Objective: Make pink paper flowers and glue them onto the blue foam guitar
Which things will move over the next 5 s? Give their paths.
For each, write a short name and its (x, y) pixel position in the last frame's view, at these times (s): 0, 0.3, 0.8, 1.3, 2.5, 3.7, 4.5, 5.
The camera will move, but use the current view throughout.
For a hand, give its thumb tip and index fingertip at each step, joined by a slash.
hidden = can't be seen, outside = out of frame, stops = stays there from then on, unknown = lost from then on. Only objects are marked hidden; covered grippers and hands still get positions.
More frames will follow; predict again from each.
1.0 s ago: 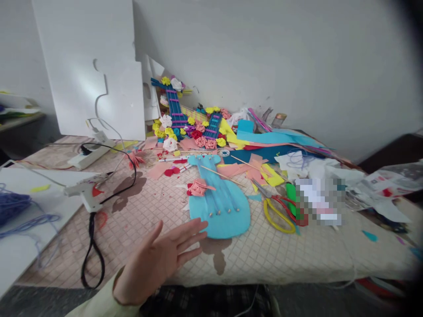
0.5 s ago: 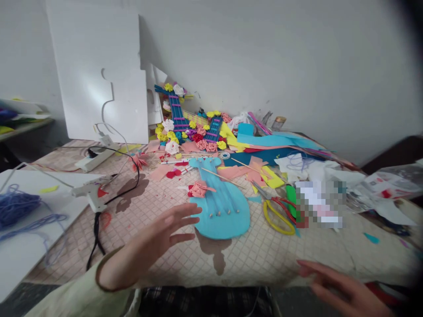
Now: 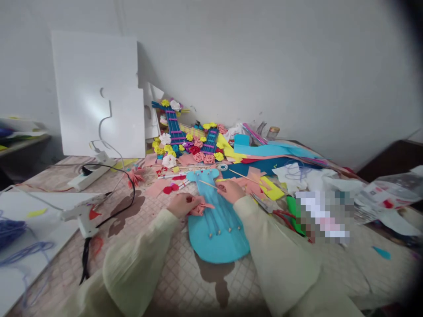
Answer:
pink paper flower: (198, 207) (197, 198) (209, 198) (210, 201) (209, 211) stops
short wooden stick: (210, 185) (219, 178) (211, 189) (208, 192) (202, 193) stops
left hand: (201, 198)/(196, 201) (199, 198)/(195, 199) (210, 198)/(208, 189) (209, 197)/(208, 193) (208, 203)/(210, 201) stops
right hand: (219, 191)/(218, 191) (223, 185)/(220, 185) (217, 193)/(215, 196) (217, 197)/(214, 199) (214, 200)/(207, 201) (213, 202)/(208, 203) stops

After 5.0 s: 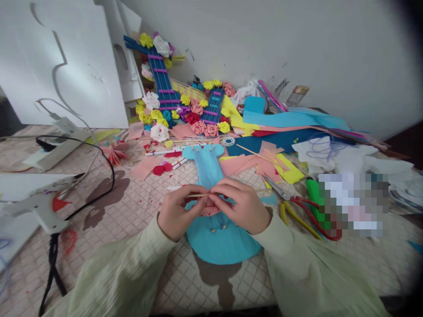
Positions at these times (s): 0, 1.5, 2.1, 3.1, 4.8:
pink paper flower: (210, 207) (207, 204) (207, 201) (207, 201) (208, 193)
short wooden stick: (202, 195) (205, 191) (203, 189) (202, 190) (216, 185)
white hot glue gun: (41, 205) (41, 205) (41, 205) (41, 205) (32, 207)
left hand: (207, 199)/(209, 194) (210, 196)/(210, 196) (210, 196)/(209, 194) (206, 194)/(209, 196) (50, 214)/(39, 233)
right hand: (213, 196)/(209, 196) (214, 194)/(213, 196) (215, 192)/(213, 197) (215, 194)/(213, 197) (219, 186)/(214, 191)

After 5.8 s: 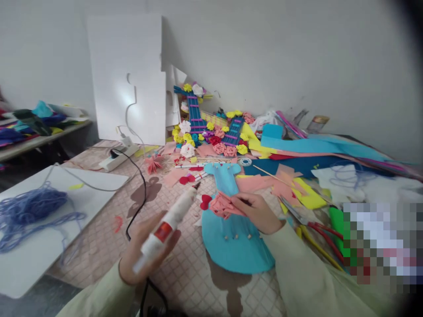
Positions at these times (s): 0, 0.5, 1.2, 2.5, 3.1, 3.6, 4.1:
white hot glue gun: (146, 210) (211, 240) (213, 242) (212, 239) (211, 238) (208, 236) (207, 234)

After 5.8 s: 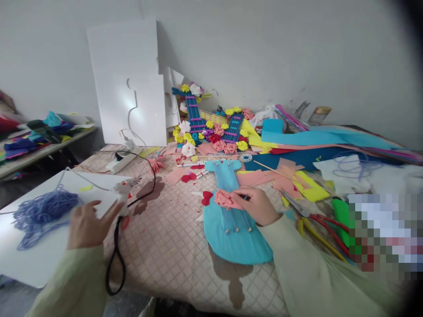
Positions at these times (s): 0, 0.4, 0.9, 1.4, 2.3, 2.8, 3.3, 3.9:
pink paper flower: (225, 199) (220, 203) (222, 199) (220, 199) (220, 199) (219, 200) (217, 198) (215, 198)
short wooden stick: (230, 194) (228, 197) (227, 193) (224, 194) (220, 194) stops

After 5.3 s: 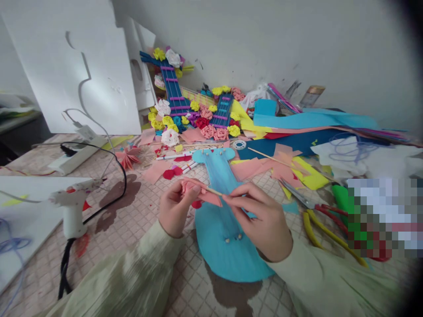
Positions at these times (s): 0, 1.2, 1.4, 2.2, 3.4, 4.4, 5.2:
pink paper flower: (197, 192) (199, 192) (194, 187) (223, 204) (207, 195) (204, 191) (204, 195)
short wooden stick: (211, 190) (214, 192) (207, 184) (242, 194) (234, 184) (227, 191) (226, 196)
left hand: (198, 186)/(202, 189) (200, 188)/(204, 189) (191, 180)/(195, 181) (226, 218)/(224, 199) (208, 198)/(209, 187) (206, 195)/(203, 183) (207, 201)/(208, 187)
right hand: (234, 201)/(222, 205) (233, 201)/(222, 205) (237, 196)/(229, 195) (226, 214)/(228, 193) (252, 192)/(243, 191) (246, 197)/(239, 191) (241, 200)/(234, 195)

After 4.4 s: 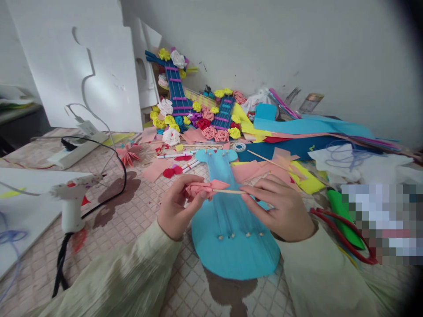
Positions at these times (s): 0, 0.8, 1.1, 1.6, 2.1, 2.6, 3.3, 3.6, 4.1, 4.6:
left hand: (206, 194)/(204, 182) (207, 199)/(208, 186) (207, 200)/(209, 187) (208, 199)/(209, 187) (208, 198)/(208, 187) (209, 200)/(208, 187) (210, 203)/(211, 190) (208, 200)/(209, 187) (205, 198)/(208, 188) (204, 199)/(208, 190)
right hand: (245, 197)/(239, 191) (240, 200)/(233, 195) (239, 200)/(233, 199) (236, 202)/(233, 204) (242, 196)/(234, 190) (241, 199)/(232, 194) (247, 194)/(238, 198) (237, 200)/(232, 199) (242, 196)/(234, 193) (234, 203)/(229, 202)

